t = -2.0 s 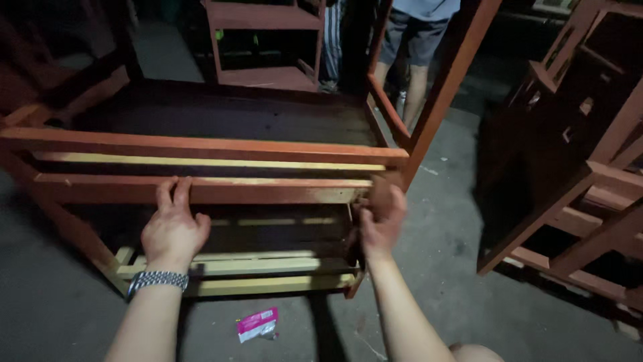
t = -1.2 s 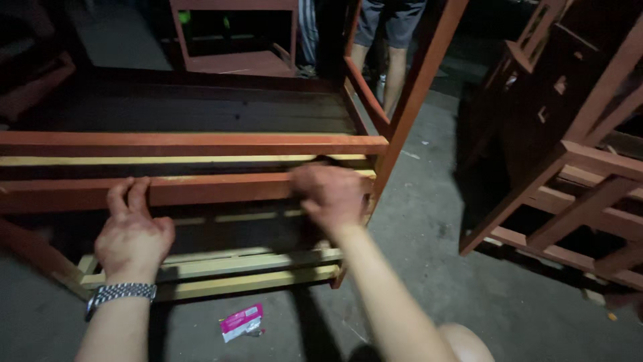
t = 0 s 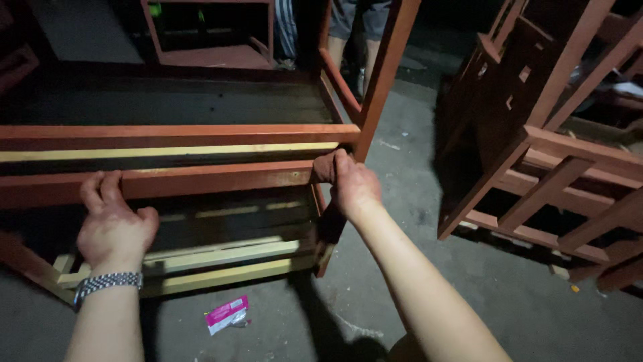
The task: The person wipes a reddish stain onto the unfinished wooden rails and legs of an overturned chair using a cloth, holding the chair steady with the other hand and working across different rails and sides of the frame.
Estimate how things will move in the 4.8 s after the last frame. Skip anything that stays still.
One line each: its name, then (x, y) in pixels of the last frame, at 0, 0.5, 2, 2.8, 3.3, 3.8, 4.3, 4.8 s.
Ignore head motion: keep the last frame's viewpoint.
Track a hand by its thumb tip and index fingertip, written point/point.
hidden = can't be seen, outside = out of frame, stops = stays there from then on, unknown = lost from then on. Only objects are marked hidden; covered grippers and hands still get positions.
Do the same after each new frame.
reddish-brown stained cloth: (328, 186) (341, 210) (353, 174) (349, 198) (361, 184) (353, 217) (316, 220) (334, 229)
left hand: (147, 209)/(111, 173) (294, 215)/(278, 184) (360, 162)/(344, 152) (338, 182)/(335, 165) (371, 168)/(346, 156) (348, 193)/(341, 174) (294, 212)/(276, 201) (324, 181)/(321, 177)
right hand: (339, 185)/(341, 152) (351, 205)/(351, 175) (356, 173)/(355, 165) (368, 183)/(369, 168) (371, 176)/(371, 178) (353, 196)/(355, 195) (353, 201)/(352, 192) (337, 196)/(334, 185)

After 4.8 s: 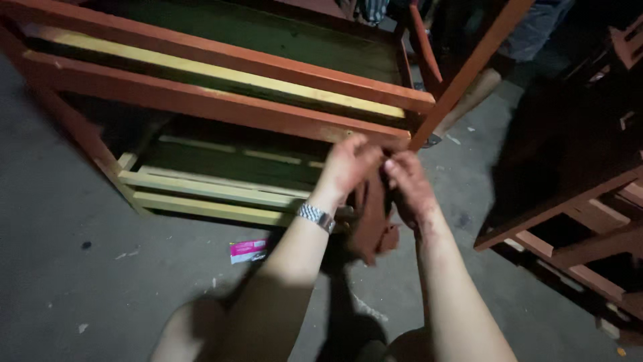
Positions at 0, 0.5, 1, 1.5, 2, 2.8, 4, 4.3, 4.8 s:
reddish-brown stained cloth: (372, 206) (357, 203) (394, 201) (381, 205) (381, 198) (387, 198) (417, 137) (419, 161) (391, 191)
left hand: (376, 152)/(374, 147) (382, 130)/(372, 117) (404, 130)/(388, 126) (408, 147)/(406, 135) (405, 144)/(409, 136) (407, 134)/(393, 131) (409, 116)/(406, 117) (418, 119)/(418, 128) (409, 112)/(413, 109)
right hand: (384, 173)/(385, 161) (387, 174)/(383, 156) (415, 177)/(408, 164) (401, 178)/(394, 173) (396, 172)/(389, 168) (403, 169)/(397, 163) (430, 154)/(427, 144) (431, 155)/(429, 141) (405, 159)/(407, 145)

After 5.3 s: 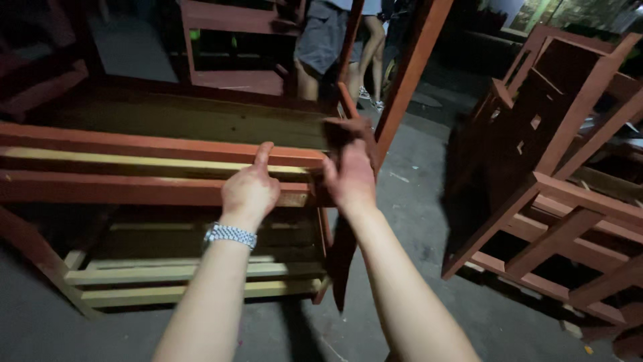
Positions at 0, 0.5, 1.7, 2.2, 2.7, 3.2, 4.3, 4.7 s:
reddish-brown stained cloth: (346, 191) (349, 207) (339, 197) (208, 187) (349, 184) (312, 193) (76, 175) (60, 195)
left hand: (271, 180)/(267, 139) (286, 164)/(270, 145) (190, 215)/(163, 174) (176, 221)/(160, 186) (187, 216)/(169, 177) (171, 204)/(158, 165) (61, 280)/(62, 265) (95, 327)/(53, 328)
right hand: (329, 161)/(348, 144) (314, 147)/(343, 129) (327, 168)/(328, 145) (200, 155)/(194, 142) (339, 178)/(349, 148) (273, 158)/(276, 136) outside (47, 152)/(30, 132)

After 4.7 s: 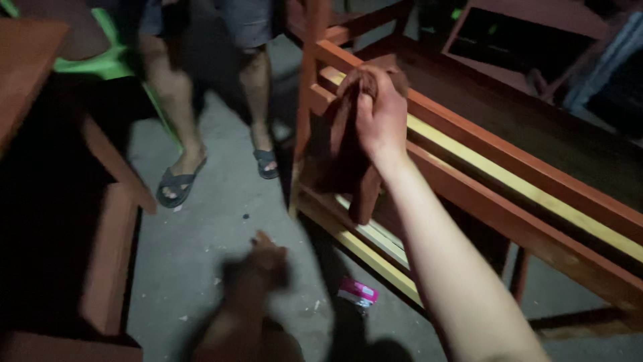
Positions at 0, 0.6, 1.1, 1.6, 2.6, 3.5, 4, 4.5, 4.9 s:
reddish-brown stained cloth: (350, 136) (329, 209) (321, 148) (322, 159) (316, 180) (525, 201) (406, 153) (510, 246) (530, 255)
left hand: (296, 235)/(277, 216) (307, 162)/(307, 155) (332, 111)/(316, 93) (327, 121)/(323, 117) (315, 128)/(319, 133) (337, 150)/(351, 157) (357, 146)/(372, 140) (340, 141)/(349, 151) (340, 139)/(346, 150)
right hand: (363, 98)/(362, 78) (376, 168)/(383, 150) (417, 159)/(418, 149) (420, 168)/(426, 154) (430, 170)/(432, 156) (471, 204)/(507, 177) (365, 146)/(375, 118) (498, 257)/(517, 221) (558, 273)/(581, 265)

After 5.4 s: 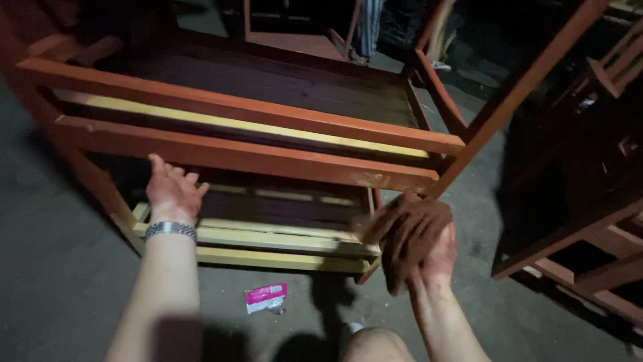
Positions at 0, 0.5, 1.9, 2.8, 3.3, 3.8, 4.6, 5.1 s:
reddish-brown stained cloth: (410, 236) (388, 183) (377, 211) (423, 248) (394, 219) (402, 204) (389, 229) (401, 208)
left hand: (146, 153)/(171, 161) (213, 157)/(233, 164) (199, 163)/(209, 175) (202, 158)/(215, 170) (242, 167)/(259, 171) (235, 170)/(250, 172) (234, 172)/(240, 174) (236, 169)/(237, 176)
right hand: (448, 215)/(435, 203) (341, 187)/(361, 157) (372, 195)/(370, 185) (431, 234)/(445, 204) (398, 215)/(418, 197) (406, 212)/(426, 187) (374, 237)/(415, 226) (403, 212)/(439, 197)

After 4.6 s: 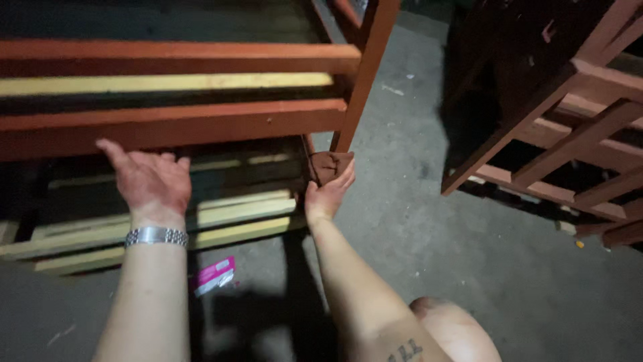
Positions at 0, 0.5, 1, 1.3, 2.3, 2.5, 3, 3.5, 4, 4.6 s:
reddish-brown stained cloth: (327, 169) (333, 143) (326, 175) (340, 147) (327, 156) (324, 158) (340, 169) (346, 197) (339, 173) (327, 147)
left hand: (96, 146)/(127, 147) (97, 141)/(125, 150) (88, 143)/(114, 148) (89, 146)/(113, 152) (207, 258)/(237, 249) (207, 260)/(238, 248) (231, 242)/(261, 236) (326, 230)/(313, 217) (311, 133)/(303, 131) (307, 131)/(319, 143)
right hand: (313, 181)/(353, 160) (337, 148)/(370, 122) (308, 180)/(351, 173) (316, 138)/(368, 132) (335, 123)/(373, 104) (339, 124)/(377, 106) (359, 144)/(365, 107) (391, 175)/(379, 165) (378, 160)/(364, 161) (323, 134)/(342, 108)

